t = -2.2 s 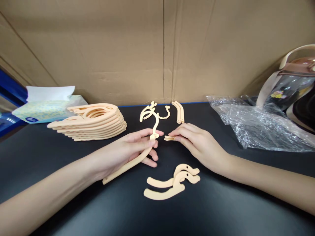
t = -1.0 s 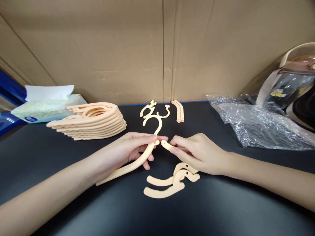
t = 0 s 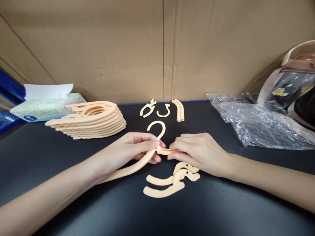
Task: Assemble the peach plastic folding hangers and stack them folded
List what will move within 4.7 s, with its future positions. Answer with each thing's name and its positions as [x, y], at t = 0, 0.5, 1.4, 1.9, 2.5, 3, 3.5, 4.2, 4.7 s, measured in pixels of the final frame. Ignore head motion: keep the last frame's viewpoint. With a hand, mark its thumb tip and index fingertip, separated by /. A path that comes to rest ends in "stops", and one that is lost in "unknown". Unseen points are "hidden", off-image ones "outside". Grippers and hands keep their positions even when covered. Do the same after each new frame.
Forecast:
peach hanger arm with hook: [142, 163] [145, 164] [111, 156] [112, 154] [112, 152] [110, 152] [152, 156] [165, 153] [170, 145]
peach curved hanger arm: [167, 151] [169, 154] [179, 152] [179, 153] [182, 147] [177, 127] [170, 130] [168, 123] [171, 128]
left hand: [163, 142]/[167, 149] [167, 146]/[167, 151] [162, 156]/[169, 140] [160, 152]/[166, 141] [163, 153]/[163, 143] [163, 153]/[163, 149] [165, 157]/[163, 151] [166, 157]/[169, 145] [161, 148]/[164, 144]
right hand: [167, 155]/[174, 156] [169, 157]/[180, 160] [169, 154]/[187, 160] [168, 156]/[188, 160] [167, 155]/[178, 154] [170, 145]/[173, 141] [171, 147]/[164, 141] [177, 134]/[174, 135] [184, 131]/[176, 131]

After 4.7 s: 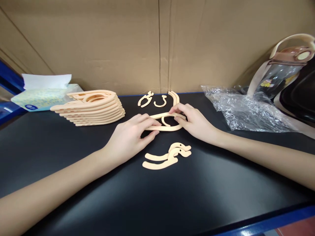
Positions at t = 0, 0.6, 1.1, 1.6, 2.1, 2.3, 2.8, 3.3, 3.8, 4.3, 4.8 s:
peach hanger arm with hook: [165, 128] [169, 130] [169, 126] [170, 128] stops
peach S-shaped hanger end piece: [167, 156] [167, 156] [167, 156] [167, 156] [167, 156] [167, 156] [167, 156] [167, 156] [167, 156] [167, 156] [174, 149]
left hand: [157, 130]/[160, 128] [155, 131]/[164, 127] [153, 127]/[158, 126] [156, 130]/[162, 128] [156, 132]/[164, 130] [156, 131]/[164, 131] [156, 132]/[164, 128] [155, 127]/[161, 125] [149, 125]/[155, 130] [176, 172]/[177, 152] [170, 162]/[179, 153]
right hand: [178, 117]/[170, 117] [180, 117]/[171, 114] [180, 117]/[172, 115] [181, 117]/[172, 116] [176, 117]/[170, 119] [172, 117]/[170, 122] [173, 118]/[169, 122] [170, 122]/[167, 125] [166, 130]/[164, 128] [164, 136]/[162, 132] [163, 137]/[163, 132]

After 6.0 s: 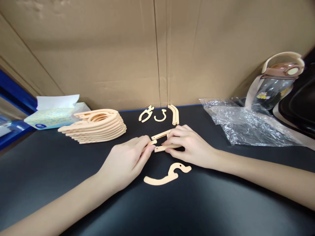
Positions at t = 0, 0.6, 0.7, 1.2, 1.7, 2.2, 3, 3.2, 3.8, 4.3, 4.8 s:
peach hanger arm with hook: [166, 147] [163, 147] [162, 146] [162, 149] [162, 149] [163, 150] [161, 152] [161, 153] [161, 153] [168, 153] [168, 152]
peach curved hanger arm: [165, 133] [165, 132] [164, 133] [164, 132] [163, 134] [164, 135] [162, 134] [161, 134] [163, 135] [166, 136] [171, 130]
peach S-shaped hanger end piece: [152, 143] [150, 147] [150, 148] [148, 152] [150, 152] [151, 153] hidden hidden [146, 159] [146, 159] [145, 139]
left hand: [151, 145]/[147, 153] [151, 149]/[146, 155] [152, 150]/[145, 158] [156, 152]/[146, 157] [155, 152]/[146, 159] [154, 154]/[146, 159] [152, 156]/[144, 161] [153, 155]/[145, 161] [151, 155]/[147, 160] [148, 158]/[148, 160] [146, 151]/[154, 152]
right hand: [166, 150]/[163, 148] [166, 146]/[163, 147] [166, 146]/[163, 147] [165, 148]/[162, 149] [165, 149]/[165, 151] [165, 150]/[165, 151] [164, 151]/[164, 153] [164, 152]/[164, 154] [164, 153]/[161, 152] [175, 137]/[171, 137] [178, 130]/[178, 131]

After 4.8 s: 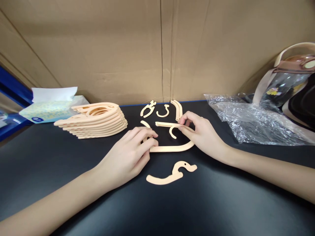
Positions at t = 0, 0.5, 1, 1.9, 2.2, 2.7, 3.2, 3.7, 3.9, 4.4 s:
peach hanger arm with hook: [171, 149] [175, 146] [173, 150] [171, 152] [171, 152] [172, 152] [169, 149] [150, 151] [153, 132] [155, 133]
peach curved hanger arm: [174, 125] [183, 114] [183, 119] [180, 120] [178, 122] [172, 130] [171, 132] [167, 144] [155, 146] [155, 149]
peach S-shaped hanger end piece: [147, 134] [155, 134] [158, 139] hidden hidden [161, 143] [162, 141] [153, 141] [155, 136] [158, 136]
left hand: [148, 147]/[156, 149] [149, 147]/[159, 148] [156, 157]/[157, 158] [149, 159]/[166, 159] [149, 157]/[166, 159] [151, 148]/[151, 153] [152, 146]/[153, 147] [150, 138]/[150, 137] [150, 139]/[153, 134] [148, 145]/[156, 140]
right hand: [182, 126]/[182, 127] [188, 118]/[186, 118] [183, 122]/[182, 120] [180, 126]/[178, 123] [179, 128]/[177, 124] [173, 133]/[172, 132] [172, 134]/[170, 133] [173, 138]/[168, 138] [172, 146]/[167, 146] [173, 140]/[168, 143]

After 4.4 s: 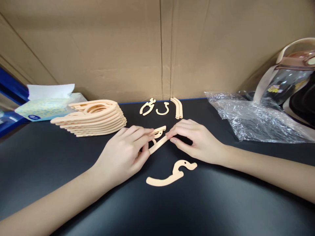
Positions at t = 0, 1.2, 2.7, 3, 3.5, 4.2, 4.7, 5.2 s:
peach curved hanger arm: [155, 147] [152, 150] [151, 154] [151, 154] [159, 149] stops
peach S-shaped hanger end piece: [175, 176] [182, 158] [181, 135] [181, 135] [177, 129] [175, 138] [177, 139] [176, 141]
left hand: [147, 143]/[155, 138] [152, 143]/[151, 134] [145, 141]/[148, 138] [159, 156]/[160, 136] [155, 153]/[166, 143] [156, 152]/[163, 145] [155, 152]/[162, 144] [155, 152]/[157, 150]
right hand: [172, 138]/[167, 141] [175, 142]/[173, 148] [173, 138]/[175, 135] [174, 138]/[178, 138] [178, 128]/[181, 132] [172, 140]/[173, 148] [167, 145]/[175, 149] [168, 148]/[179, 152]

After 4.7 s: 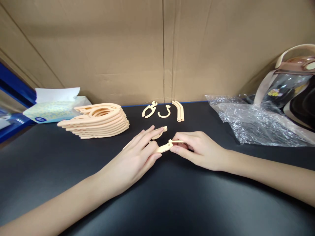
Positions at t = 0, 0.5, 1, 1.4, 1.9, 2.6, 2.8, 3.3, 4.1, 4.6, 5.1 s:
peach hanger arm with hook: [157, 131] [161, 134] [163, 138] [164, 139] [166, 139] [167, 140] [167, 141] [167, 141] [168, 141] [169, 143] [170, 147]
peach curved hanger arm: [161, 149] [162, 150] [162, 152] [162, 152] [162, 152] [162, 152] [162, 153] [162, 152] [162, 153] [163, 154] [163, 157]
peach S-shaped hanger end piece: [157, 136] [158, 139] [160, 142] [161, 143] [162, 144] [162, 144] [162, 145] [162, 145] [163, 145] [164, 147] [165, 150]
peach S-shaped hanger end piece: [179, 142] [179, 144] [179, 147] [179, 147] [178, 148] [177, 149] [176, 149] [176, 150] [176, 150] [178, 152] [179, 155]
left hand: [158, 154]/[165, 147] [158, 155]/[160, 153] [158, 157]/[164, 149] [159, 157]/[165, 147] [158, 156]/[167, 143] [160, 156]/[168, 144] [160, 157]/[168, 144] [160, 157]/[167, 144] [160, 157]/[166, 146] [160, 159]/[166, 150] [160, 161]/[166, 157]
right hand: [170, 148]/[177, 152] [171, 150]/[181, 154] [172, 151]/[180, 155] [172, 152]/[179, 154] [173, 152]/[178, 151] [173, 153]/[181, 151] [173, 154]/[182, 152] [174, 153]/[181, 151] [173, 153]/[181, 152] [174, 155]/[180, 153] [176, 159]/[181, 154]

